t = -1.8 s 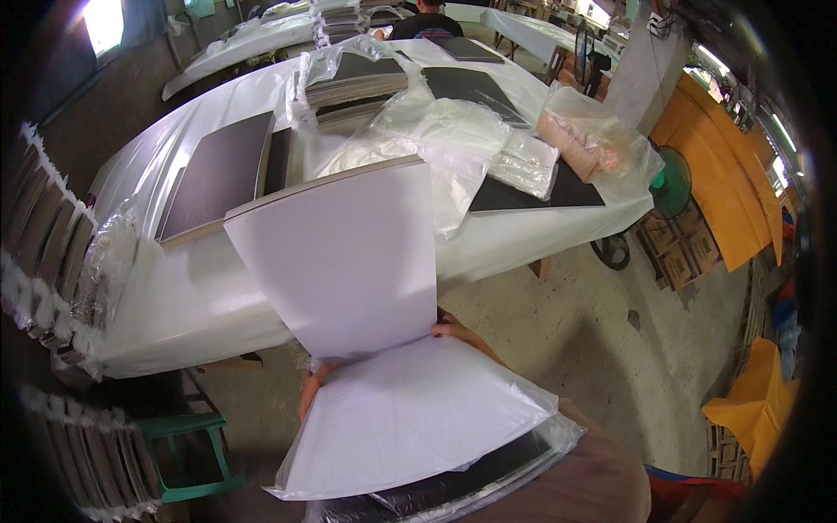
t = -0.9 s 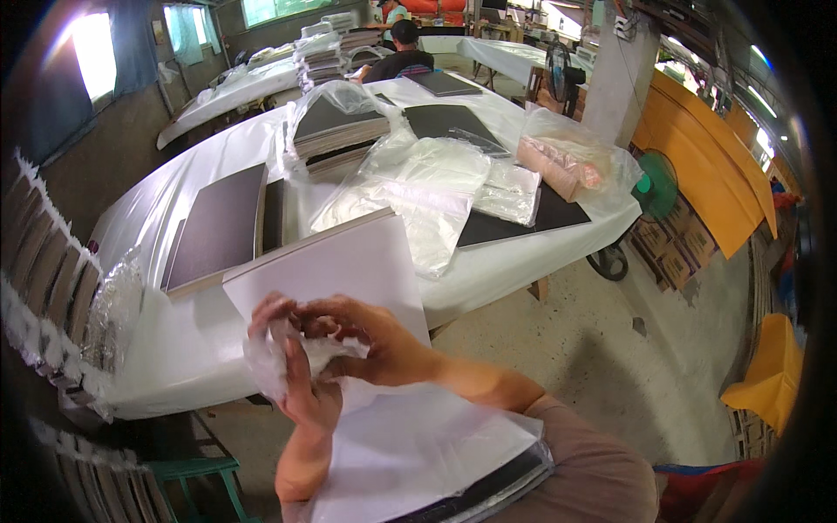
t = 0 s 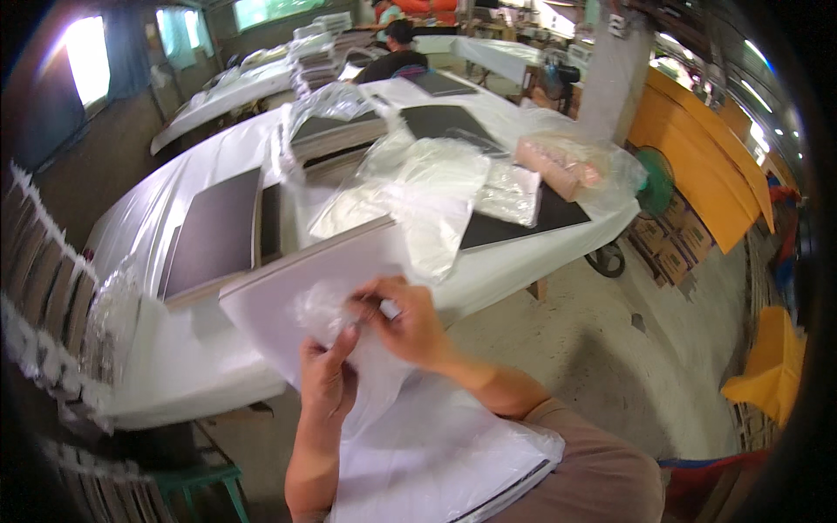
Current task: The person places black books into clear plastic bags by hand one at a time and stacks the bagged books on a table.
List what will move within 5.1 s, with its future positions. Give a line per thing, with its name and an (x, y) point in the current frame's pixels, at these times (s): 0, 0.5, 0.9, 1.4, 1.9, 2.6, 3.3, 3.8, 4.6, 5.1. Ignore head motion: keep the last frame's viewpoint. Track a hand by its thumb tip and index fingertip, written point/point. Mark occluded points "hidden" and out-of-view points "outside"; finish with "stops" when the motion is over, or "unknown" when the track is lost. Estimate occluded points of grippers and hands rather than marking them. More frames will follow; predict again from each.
bunch of clear plastic bags: (343, 333) (352, 318) (345, 318) (307, 347) (214, 427) (305, 354) (274, 430) (275, 404) (234, 407) (263, 393)
clear plastic bag: hidden hidden (365, 297) (363, 343) (369, 369) (371, 385) (413, 342) (389, 370) (364, 388) (330, 340)
left hand: (342, 322)/(345, 303) (357, 312)/(361, 297) (328, 304)/(346, 296) (283, 322)/(288, 308) (191, 397)/(185, 397) (332, 348)/(320, 335) (304, 461)/(310, 412) (309, 440)/(321, 395) (260, 412)/(260, 376) (246, 364)/(221, 328)
right hand: (355, 306)/(363, 295) (362, 281)/(362, 240) (384, 275)/(380, 221) (401, 262)/(393, 213) (409, 318)/(395, 309) (356, 357)/(369, 354) (475, 219)/(464, 235) (469, 387)/(416, 365) (457, 379)/(404, 368) (425, 320)/(400, 294)

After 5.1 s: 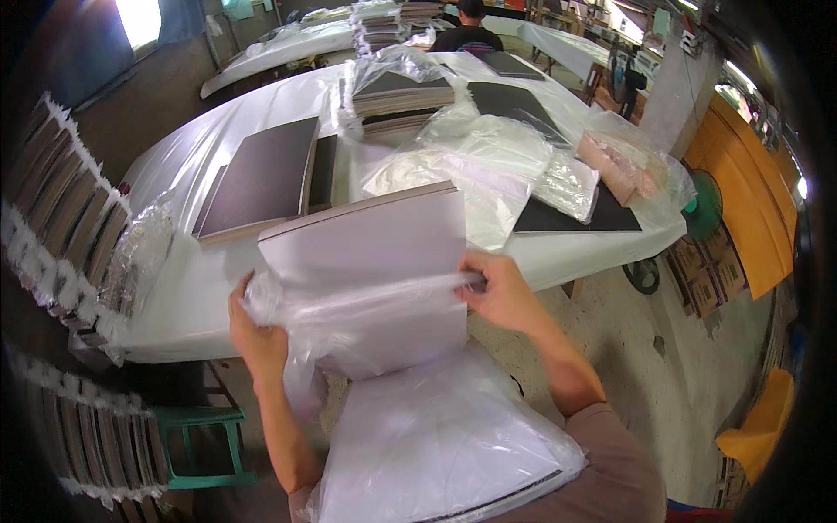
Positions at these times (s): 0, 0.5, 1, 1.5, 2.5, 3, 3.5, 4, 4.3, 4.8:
bunch of clear plastic bags: (288, 346) (286, 345) (304, 372) (313, 361) (348, 316) (363, 320) (247, 369) (333, 344) (338, 341) (348, 333)
clear plastic bag: (373, 301) (376, 294) (382, 295) (399, 344) (446, 462) stops
clear plastic bag: hidden hidden hidden hidden hidden (389, 274) (413, 282) (416, 328) (411, 312) (408, 321)
thin black and white book: (379, 268) (385, 308) (388, 325) (399, 348) (445, 456) stops
left hand: (275, 314)/(255, 274) (277, 320)/(261, 294) (290, 319)/(291, 296) (343, 392)/(340, 384) (248, 293)/(323, 230) (346, 281)/(362, 276) (156, 342)/(162, 346) (396, 304)/(394, 301) (370, 290)/(376, 291) (385, 293)/(378, 283)
right hand: (469, 296)/(449, 265) (482, 252)/(465, 224) (501, 269)/(473, 222) (478, 344)/(470, 336) (373, 325)/(363, 245) (377, 260)/(376, 257) (483, 219)/(484, 212) (407, 297)/(415, 269) (423, 277)/(412, 255) (415, 274)/(419, 280)

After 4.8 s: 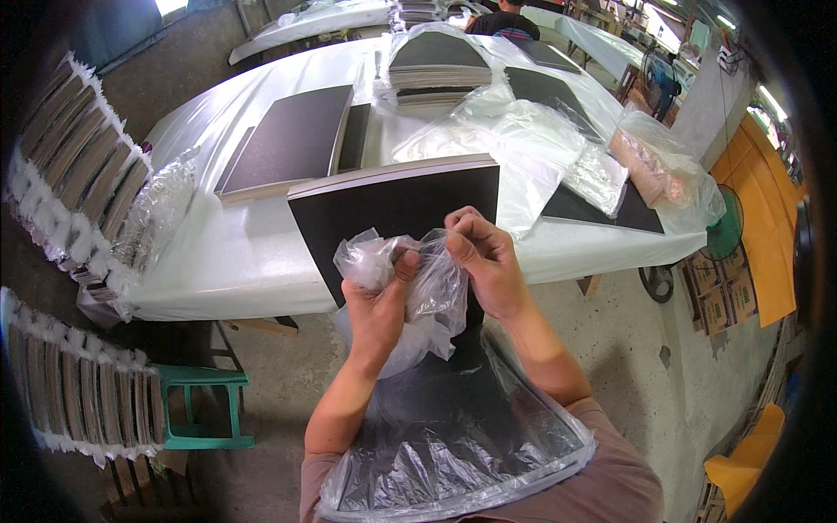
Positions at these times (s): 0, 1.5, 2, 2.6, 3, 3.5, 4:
bunch of clear plastic bags: (373, 294) (356, 337) (373, 356) (321, 338) (337, 299) (326, 308) (311, 333)
clear plastic bag: (435, 288) (471, 305) (480, 295) (426, 266) (420, 216) (425, 242) (408, 261)
thin black and white book: (399, 222) (399, 222) (399, 222) (399, 222) (426, 257) (430, 272) (411, 302)
left hand: (415, 257)/(408, 247) (332, 349)/(360, 323) (361, 364)/(390, 349) (313, 302)/(304, 269) (300, 235)/(286, 193) (299, 267)/(285, 251) (294, 265)/(301, 257)
right hand: (448, 240)/(450, 247) (508, 368)/(468, 329) (559, 221)/(516, 205) (525, 242)/(508, 236) (497, 197)/(500, 158) (507, 225)/(503, 194) (527, 235)/(513, 210)

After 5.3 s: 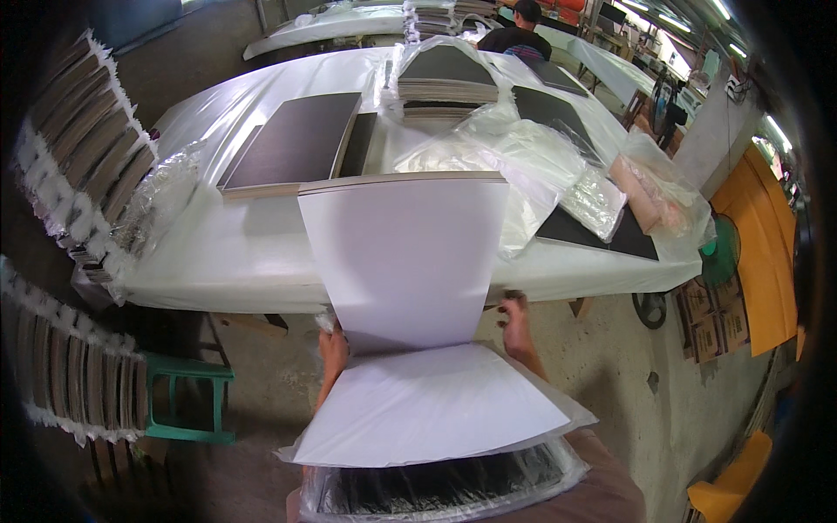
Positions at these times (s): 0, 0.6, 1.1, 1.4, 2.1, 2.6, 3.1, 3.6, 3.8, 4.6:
bunch of clear plastic bags: (326, 320) (322, 321) (297, 276) (327, 312) (375, 293) (252, 330) (360, 296) (329, 275) (352, 280) (352, 322)
clear plastic bag: hidden hidden hidden hidden (406, 258) (374, 312) (407, 313) (388, 312) (392, 313) (407, 312)
left hand: (334, 318)/(341, 325) (327, 320)/(315, 315) (314, 209)/(347, 178) (353, 275)/(385, 238) (347, 242)/(369, 234) (236, 291)/(210, 279) (391, 284)/(386, 273) (363, 270)/(360, 262) (391, 276)/(379, 255) (363, 338)/(386, 304)
right hand: (500, 303)/(507, 291) (469, 352)/(479, 320) (421, 270)/(420, 224) (389, 287)/(391, 266) (422, 228)/(427, 209) (463, 239)/(461, 218) (414, 267)/(417, 241) (405, 263)/(402, 249) (403, 263)/(401, 255) (471, 219)/(457, 232)

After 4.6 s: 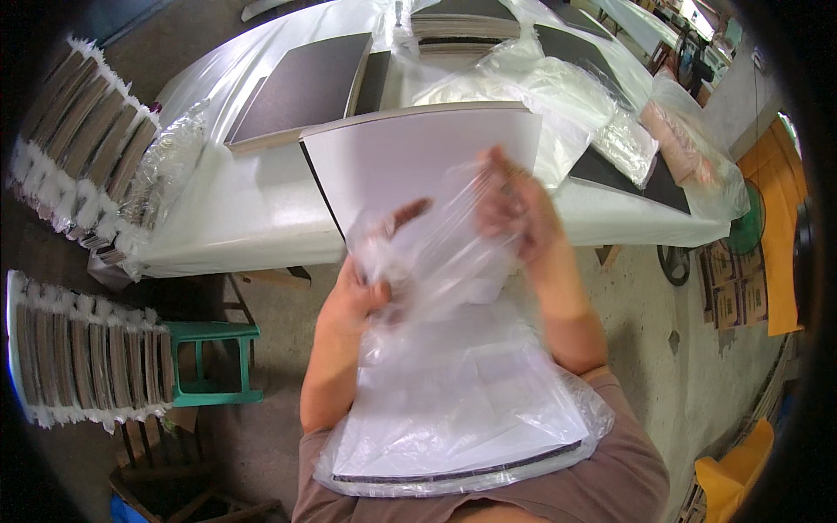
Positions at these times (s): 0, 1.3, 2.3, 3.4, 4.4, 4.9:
bunch of clear plastic bags: (377, 268) (313, 313) (321, 262) (351, 329) (270, 317) (383, 289)
clear plastic bag: (438, 255) (459, 283) (415, 163) (435, 231) (451, 410) (451, 410)
thin black and white book: (418, 183) (418, 183) (424, 211) (432, 234) (450, 404) (450, 404)
left hand: (390, 286)/(414, 247) (278, 317)/(283, 277) (306, 186)/(298, 138) (352, 298)/(353, 286) (216, 267)/(212, 252) (360, 234)/(387, 163)
right hand: (508, 151)/(492, 165) (548, 261)/(507, 225) (532, 139)/(535, 102) (531, 279)/(521, 261) (540, 276)/(536, 259) (396, 237)/(411, 192)

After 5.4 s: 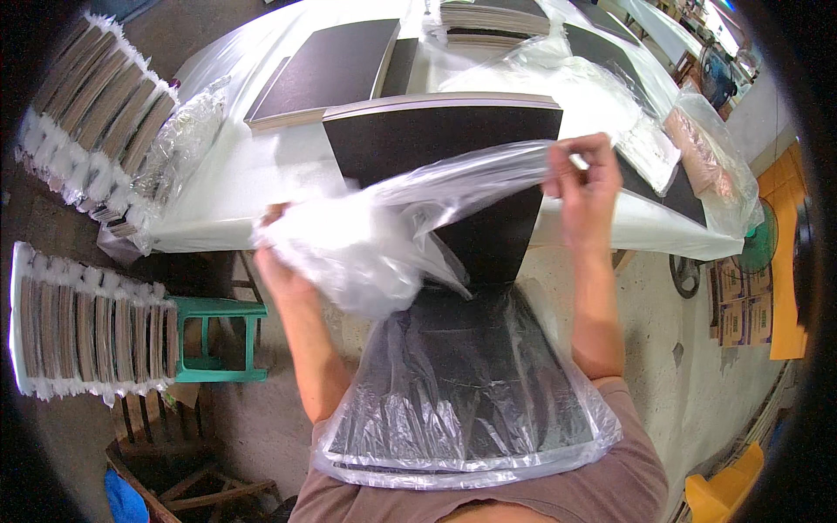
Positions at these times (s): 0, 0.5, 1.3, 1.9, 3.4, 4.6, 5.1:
bunch of clear plastic bags: (340, 248) (255, 305) (437, 250) (440, 251) (314, 269) (368, 313) (366, 248)
clear plastic bag: (464, 190) (459, 249) (483, 261) (491, 259) (416, 265) (430, 244) (457, 176)
left hand: (267, 228)/(274, 213) (168, 254)/(162, 247) (476, 222)/(468, 200) (494, 237)/(468, 191) (260, 238)/(288, 208) (305, 250)/(332, 215) (329, 186)/(313, 131)
right hand: (553, 149)/(565, 154) (588, 171)/(592, 160) (506, 195)/(519, 149) (503, 202)/(526, 136) (551, 229)/(522, 225) (529, 264)/(519, 242) (576, 178)/(569, 137)

